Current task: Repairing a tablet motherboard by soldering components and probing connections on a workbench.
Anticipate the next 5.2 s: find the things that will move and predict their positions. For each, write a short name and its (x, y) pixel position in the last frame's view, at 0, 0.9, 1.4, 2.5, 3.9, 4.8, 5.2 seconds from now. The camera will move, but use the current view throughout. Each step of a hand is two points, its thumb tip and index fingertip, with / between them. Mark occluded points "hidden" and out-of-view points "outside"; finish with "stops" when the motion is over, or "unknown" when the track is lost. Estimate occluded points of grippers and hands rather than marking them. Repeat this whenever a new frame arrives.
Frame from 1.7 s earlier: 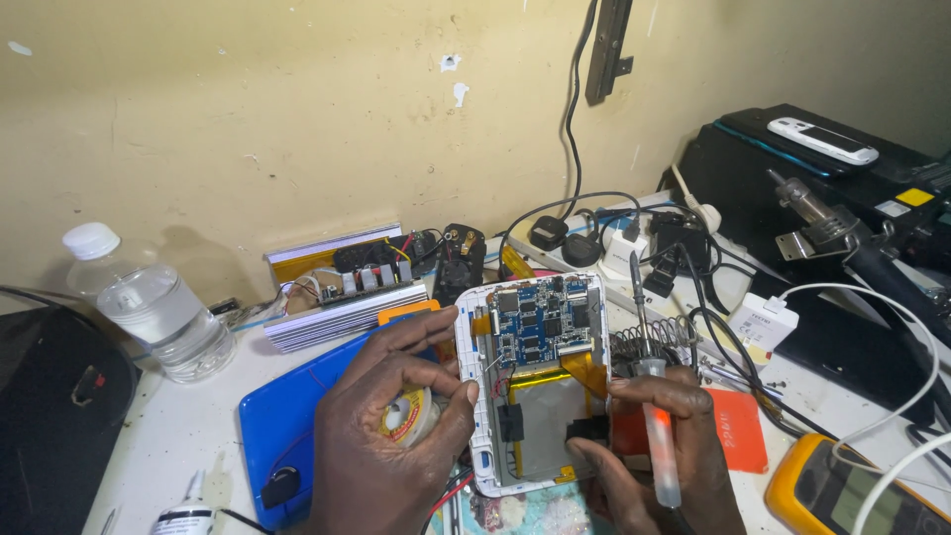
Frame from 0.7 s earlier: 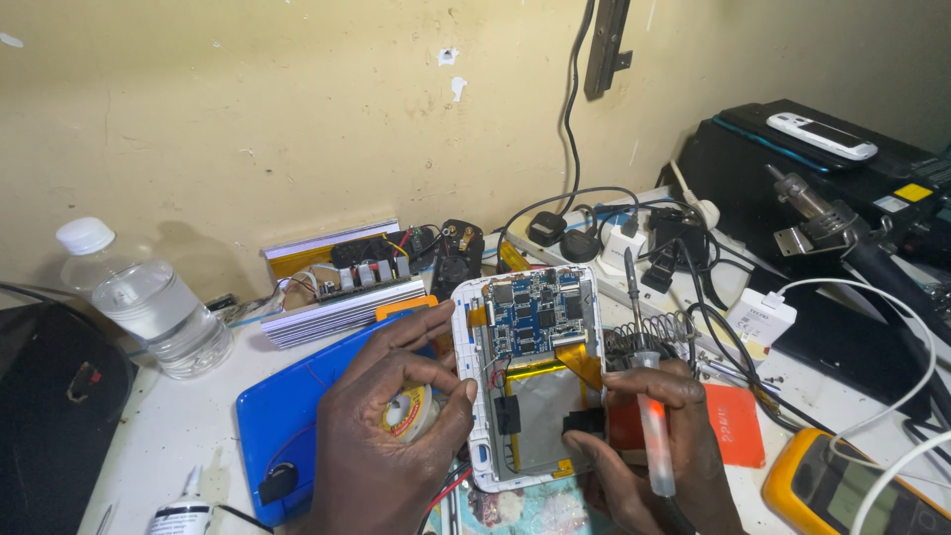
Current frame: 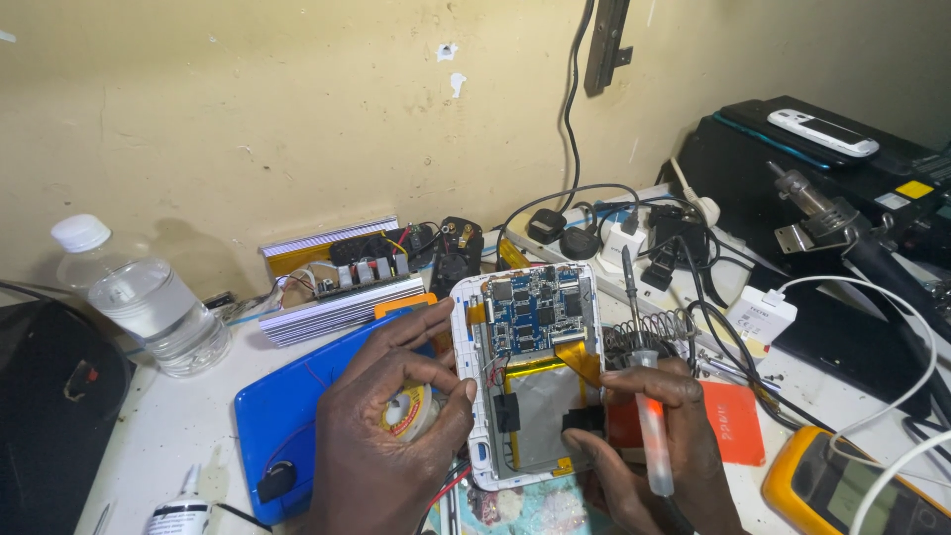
opened white tablet with exposed motherboard: (530, 374) (530, 376) (531, 377) (527, 378) (518, 395) (497, 409) (501, 424)
soldering iron with clear handle: (645, 370) (643, 371) (643, 371) (640, 370) (615, 376) (603, 385) (674, 351)
solder wire spool with yellow label: (406, 410) (408, 412) (408, 413) (407, 411) (410, 404) (432, 376) (482, 425)
left hand: (466, 385)/(466, 389) (466, 389)/(466, 392) (462, 393)/(461, 396) (464, 390)/(466, 388) (466, 386)/(464, 388) (487, 360)/(485, 360) (523, 407)/(517, 406)
right hand: (574, 440)/(622, 371) (570, 438)/(618, 373) (571, 441)/(619, 371) (572, 438)/(616, 373) (560, 447)/(584, 384) (557, 449)/(574, 395) (659, 370)/(680, 318)

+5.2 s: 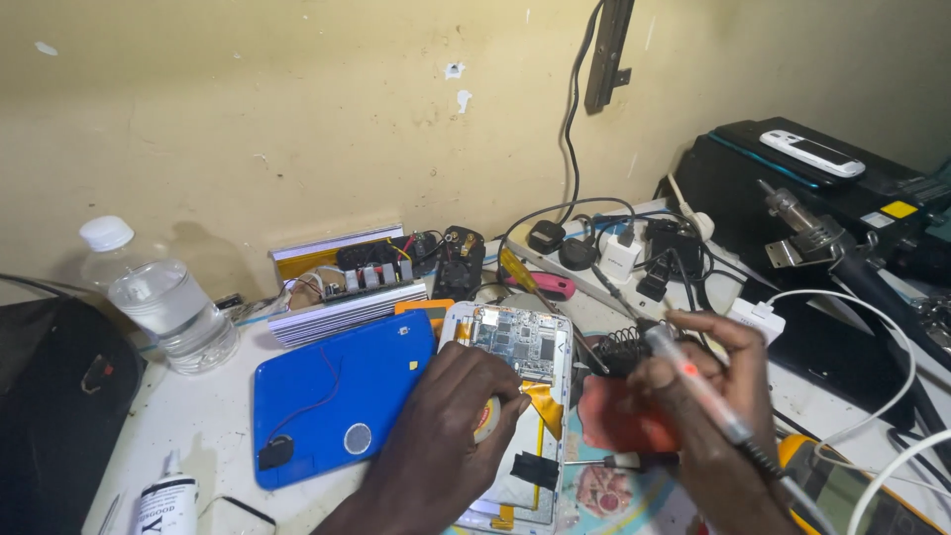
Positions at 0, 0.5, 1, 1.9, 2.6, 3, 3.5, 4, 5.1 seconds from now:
soldering iron with clear handle: (667, 351) (732, 352) (687, 376) (684, 372) (695, 370) (687, 371) (684, 375) (697, 376) (685, 380)
solder wire spool with yellow label: (484, 418) (499, 411) stops
left hand: (524, 401)/(518, 400) (527, 394)/(533, 385) stops
right hand: (652, 367)/(673, 320) (758, 331)/(728, 341) (700, 374)/(670, 361) (693, 368)/(668, 360) (713, 357)/(687, 361) (698, 358)/(677, 362) (694, 367)/(678, 362) (712, 367)/(691, 362) (693, 371)/(677, 370)

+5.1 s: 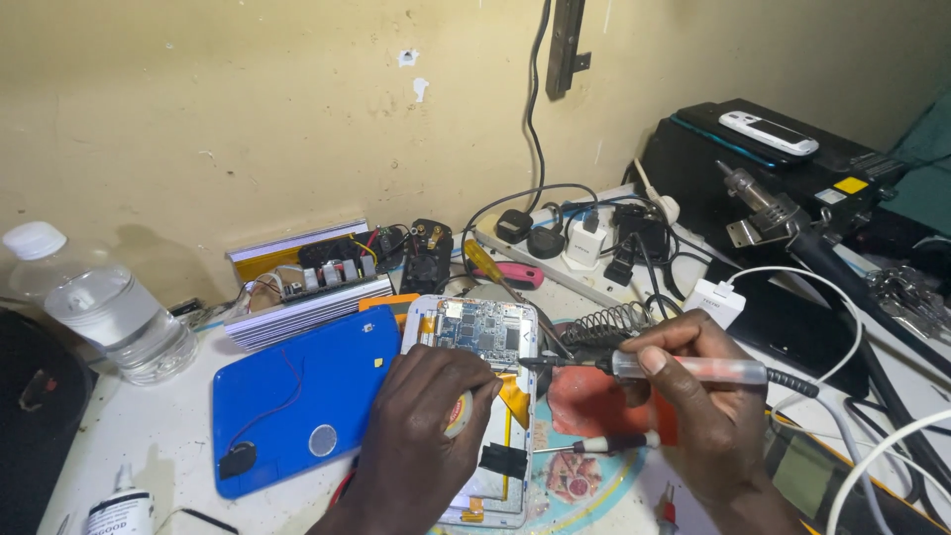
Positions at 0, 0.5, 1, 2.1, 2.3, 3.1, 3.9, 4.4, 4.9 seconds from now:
soldering iron with clear handle: (642, 364) (741, 317) (688, 326) (666, 327) (633, 322) (615, 344) (667, 352) (646, 375) (641, 380)
solder wire spool with yellow label: (456, 413) (293, 424) outside outside outside outside hidden hidden hidden
small black speaker with wires: (236, 461) hidden hidden (344, 468) (456, 484) hidden hidden hidden hidden
left hand: (493, 387)/(493, 380) (330, 406)/(337, 382) (253, 400)/(248, 384) (375, 382)/(374, 381) (500, 397)/(498, 392) (548, 391)/(551, 396) (493, 345)/(501, 336) (495, 362)/(497, 363) (504, 358)/(507, 360)
right hand: (649, 355)/(636, 354) (755, 309)/(739, 306) (714, 316)/(689, 310) (718, 320)/(645, 299) (613, 377)/(617, 310) (570, 377)/(598, 328) (662, 345)/(650, 335) (641, 377)/(632, 357) (634, 380)/(627, 366)

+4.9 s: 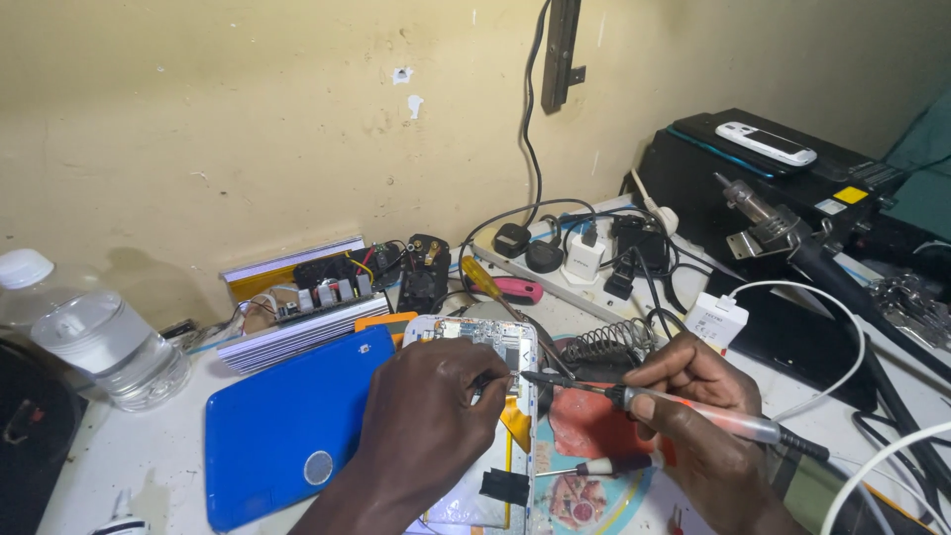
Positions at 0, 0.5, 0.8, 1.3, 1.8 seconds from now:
soldering iron with clear handle: (648, 401) (645, 402) (645, 402) (674, 393) (689, 383)
right hand: (641, 402)/(633, 386) (637, 402)/(633, 392) (635, 404)/(630, 392) (668, 391)/(658, 377) (688, 380)/(674, 367)

